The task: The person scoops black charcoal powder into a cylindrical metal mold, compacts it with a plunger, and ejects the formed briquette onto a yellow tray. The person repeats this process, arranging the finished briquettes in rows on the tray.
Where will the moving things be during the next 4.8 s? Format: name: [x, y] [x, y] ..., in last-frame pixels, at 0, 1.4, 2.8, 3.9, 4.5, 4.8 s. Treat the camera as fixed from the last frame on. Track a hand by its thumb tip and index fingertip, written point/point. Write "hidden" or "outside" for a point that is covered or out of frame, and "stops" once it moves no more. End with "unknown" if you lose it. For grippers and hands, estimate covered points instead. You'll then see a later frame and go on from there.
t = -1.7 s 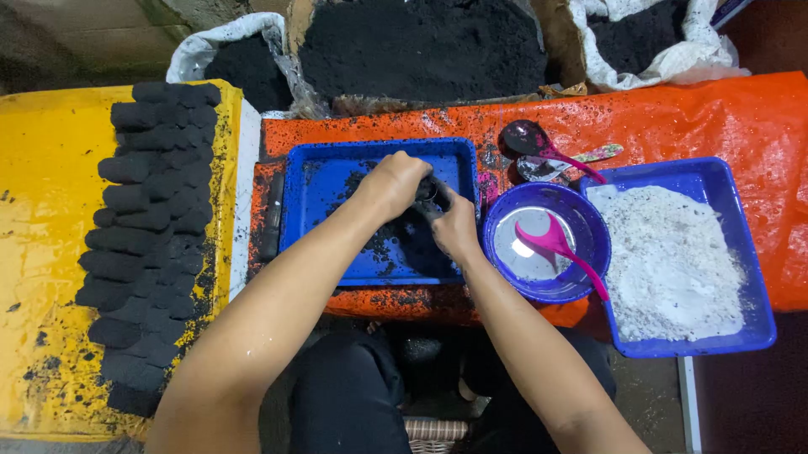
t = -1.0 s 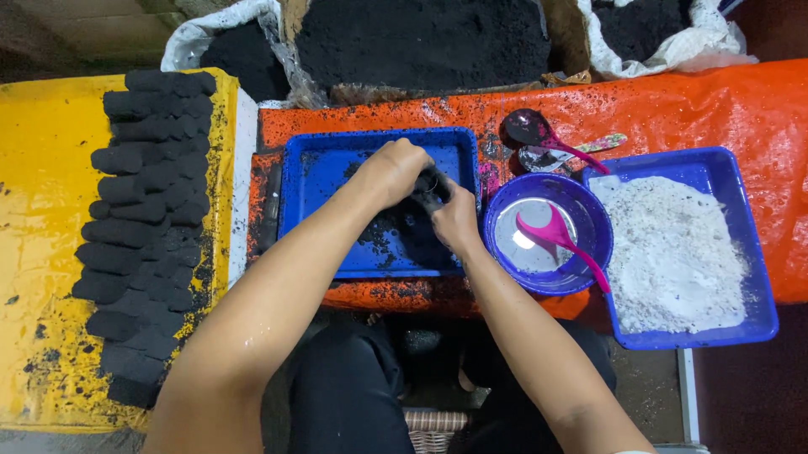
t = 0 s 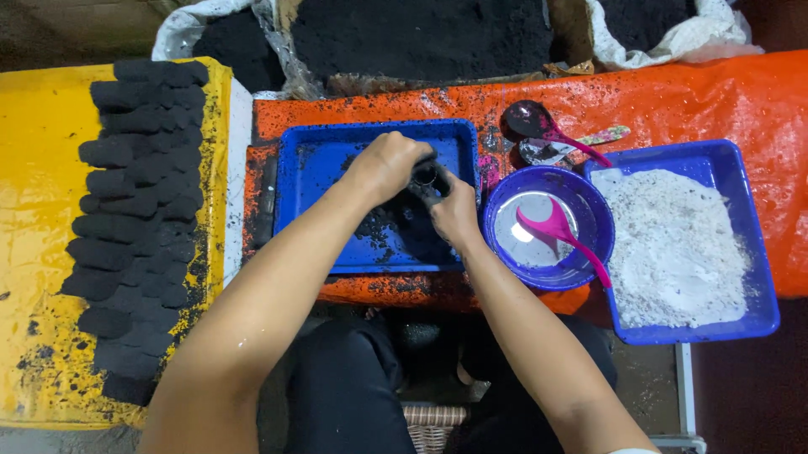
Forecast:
left hand: [411, 161]/[426, 165] [401, 149]/[406, 139] [400, 165]/[419, 166] [411, 159]/[419, 160] [408, 165]/[414, 166] [414, 158]/[422, 151]

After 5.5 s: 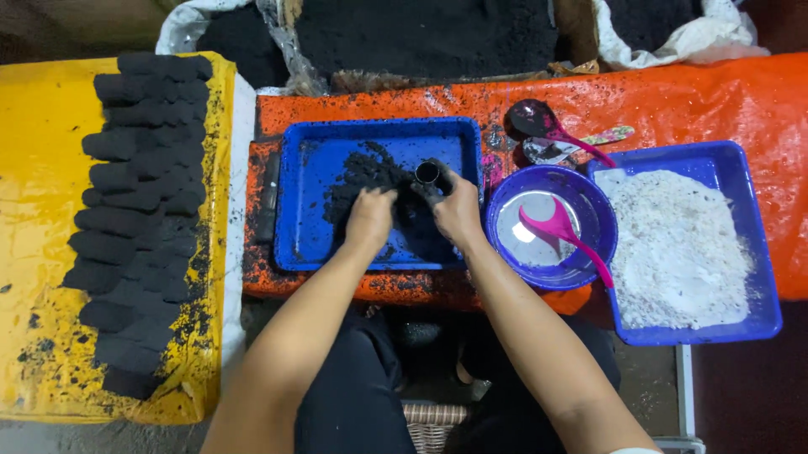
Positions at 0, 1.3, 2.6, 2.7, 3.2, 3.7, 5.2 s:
damp black charcoal mixture: [369, 187] [387, 217] [387, 217] [387, 217] [387, 217] [371, 186] [383, 217]
left hand: [382, 203]/[395, 198] [401, 162]/[419, 159] [407, 161]/[420, 169] [404, 165]/[419, 174] [391, 186]/[399, 152] [367, 206]/[382, 202] [399, 163]/[410, 165]

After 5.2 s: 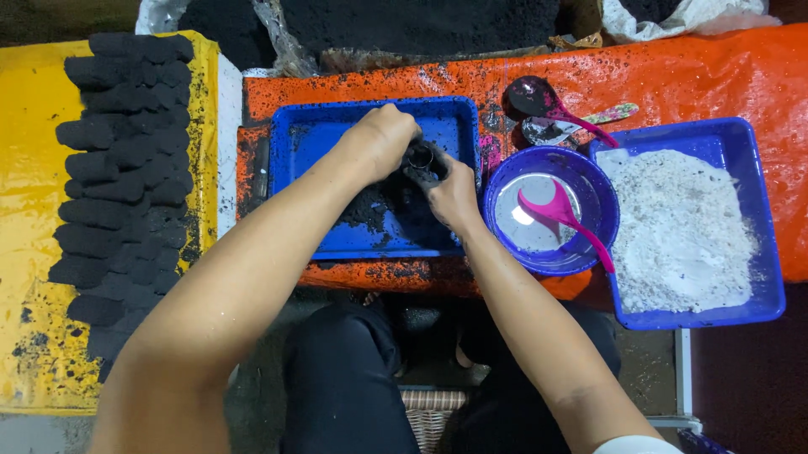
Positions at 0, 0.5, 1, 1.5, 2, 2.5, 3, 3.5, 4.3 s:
damp black charcoal mixture: [377, 203] [377, 203] [377, 203] [377, 203] [370, 174] [362, 173] [379, 173] [403, 148] [378, 204]
left hand: [394, 146]/[405, 149] [403, 141]/[414, 145] [400, 141]/[416, 143] [400, 148]/[431, 145] [371, 195]/[333, 155] [349, 201]/[355, 193] [368, 174]/[378, 168] [390, 146]/[409, 141] [398, 147]/[410, 149]

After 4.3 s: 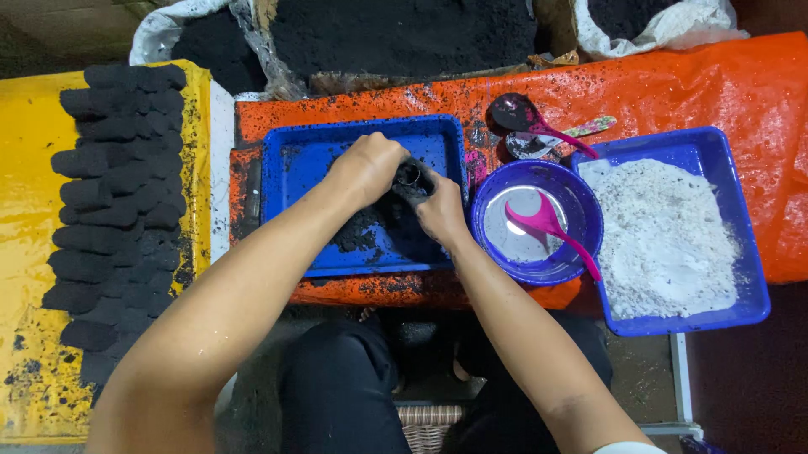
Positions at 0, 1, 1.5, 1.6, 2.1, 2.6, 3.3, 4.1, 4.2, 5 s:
damp black charcoal mixture: [369, 226] [369, 226] [352, 187] [351, 187] [370, 165] [392, 166] [365, 226] [365, 226] [365, 226] [354, 187]
left hand: [385, 166]/[397, 168] [395, 158]/[410, 153] [385, 216]/[395, 193] [380, 212]/[388, 200] [359, 175]/[376, 165] [380, 161]/[393, 162] [391, 166]/[407, 166] [392, 163]/[412, 164] [390, 160]/[407, 164] [379, 212]/[387, 207]

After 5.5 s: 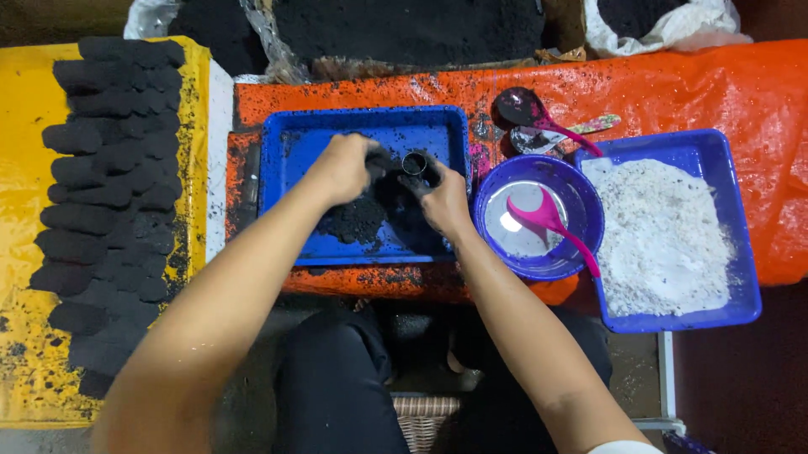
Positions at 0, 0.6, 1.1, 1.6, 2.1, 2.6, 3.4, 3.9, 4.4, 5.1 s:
damp black charcoal mixture: [376, 164] [367, 215] [367, 215] [367, 215] [367, 215] [367, 215] [367, 215] [350, 185] [353, 177] [389, 151]
left hand: [376, 173]/[385, 166] [402, 154]/[412, 149] [391, 157]/[403, 157] [396, 154]/[414, 156] [409, 153]/[414, 143] [398, 165]/[412, 143] [406, 154]/[403, 147] [371, 203]/[337, 171] [353, 210]/[360, 188] [384, 164]/[402, 147]
right hand: [400, 174]/[410, 160] [402, 176]/[408, 163] [405, 177]/[410, 163] [410, 178]/[414, 161] [410, 178]/[412, 158] [406, 175]/[410, 161] [405, 175]/[408, 163] [409, 181]/[409, 172] [418, 184]/[414, 150] [409, 176]/[411, 163]

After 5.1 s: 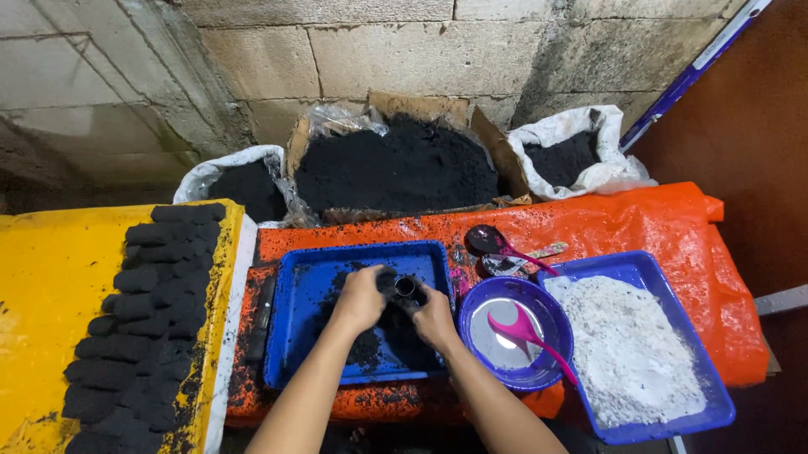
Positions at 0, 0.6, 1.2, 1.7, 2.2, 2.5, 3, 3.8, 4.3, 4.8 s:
damp black charcoal mixture: [384, 281] [394, 274] [370, 337] [370, 337] [370, 337] [370, 337] [357, 302] [387, 280] [399, 277] [366, 340]
left hand: [379, 292]/[394, 277] [388, 280]/[404, 272] [384, 281]/[393, 278] [390, 280]/[403, 279] [398, 275]/[410, 274] [398, 280]/[405, 280] [375, 332]/[385, 312] [384, 280]/[397, 275] [396, 279]/[408, 277] [389, 280]/[407, 280]

